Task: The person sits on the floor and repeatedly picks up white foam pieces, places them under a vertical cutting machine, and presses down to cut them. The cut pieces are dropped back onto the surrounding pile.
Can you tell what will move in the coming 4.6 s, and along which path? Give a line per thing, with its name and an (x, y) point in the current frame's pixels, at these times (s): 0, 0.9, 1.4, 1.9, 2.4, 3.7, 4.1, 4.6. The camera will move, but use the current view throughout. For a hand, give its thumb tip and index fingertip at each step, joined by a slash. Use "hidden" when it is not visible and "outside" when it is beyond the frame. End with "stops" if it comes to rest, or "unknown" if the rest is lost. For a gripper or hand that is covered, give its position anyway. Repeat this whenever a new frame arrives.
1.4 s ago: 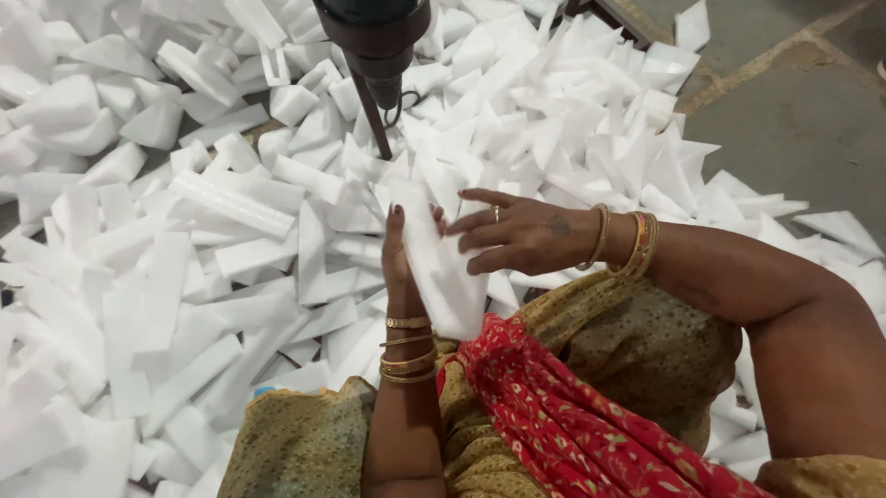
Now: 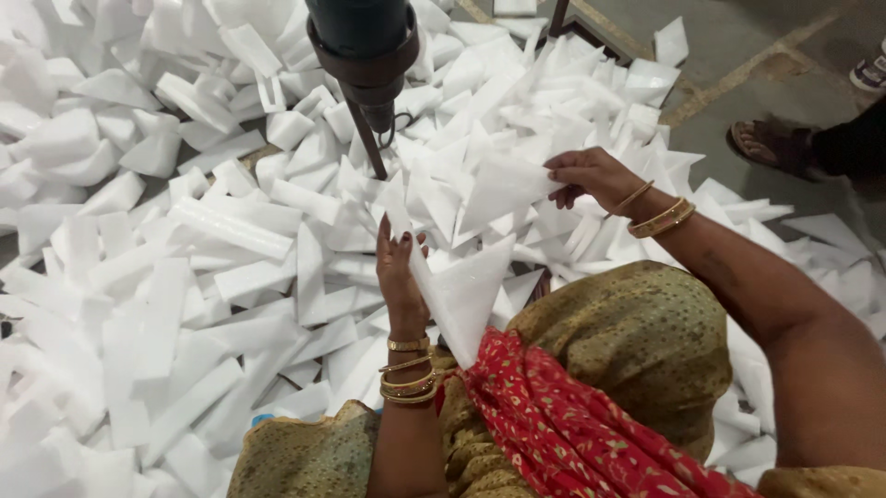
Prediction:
large notched white foam piece: (461, 290) (491, 291) (496, 299) (498, 304) (488, 273) (498, 300) (478, 329) (441, 303)
small white foam triangle: (501, 190) (490, 190) (484, 234) (485, 240) (468, 209) (466, 236) (455, 241) (458, 225)
left hand: (408, 239)/(388, 215) (441, 233)/(419, 203) (440, 233)/(427, 204) (441, 236)/(427, 206) (415, 210)/(409, 181) (420, 235)/(408, 202) (432, 245)/(449, 212) (433, 252)/(450, 227)
right hand: (557, 176)/(545, 174) (508, 186)/(490, 169) (491, 221)/(466, 194) (489, 227)/(464, 196) (468, 193)/(442, 168) (469, 219)/(435, 188) (489, 187)/(466, 168) (500, 190)/(473, 162)

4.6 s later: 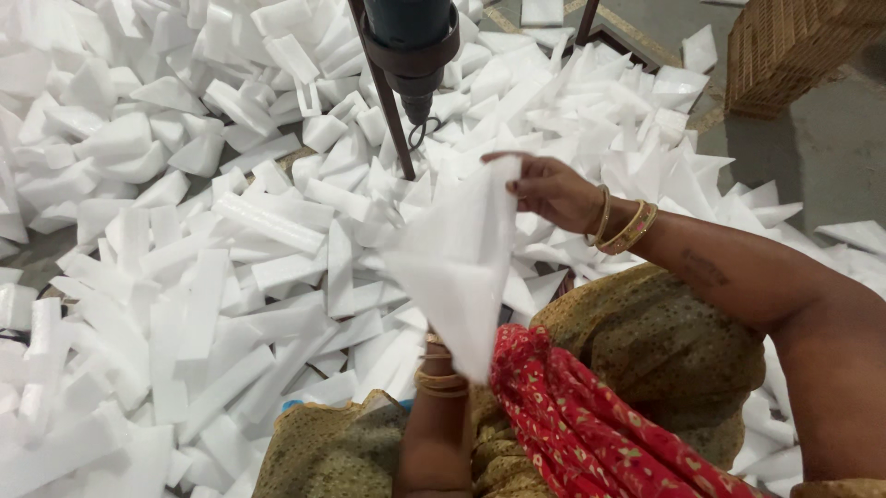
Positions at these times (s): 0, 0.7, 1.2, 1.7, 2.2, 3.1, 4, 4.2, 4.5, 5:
large notched white foam piece: (454, 297) (491, 259) (509, 264) (511, 264) (458, 223) (498, 256) (490, 256) (476, 252) (462, 247) (470, 245)
small white foam triangle: (471, 221) (498, 201) (506, 222) (508, 224) (464, 184) (496, 213) (493, 214) (476, 213) (467, 219) (480, 204)
left hand: (446, 247)/(463, 224) (484, 253)/(445, 206) (502, 255)/(467, 202) (499, 258)/(470, 206) (446, 213)/(422, 165) (486, 241)/(459, 193) (479, 251)/(445, 195) (465, 246)/(425, 196) (410, 229)/(415, 201) (457, 244)/(428, 196)
right hand: (512, 186)/(485, 160) (513, 171)/(497, 152) (493, 191)/(475, 184) (488, 193)/(474, 193) (451, 144)/(437, 156) (476, 179)/(448, 173) (493, 178)/(466, 160) (490, 200)/(468, 189) (490, 258)/(463, 221) (491, 176)/(472, 164)

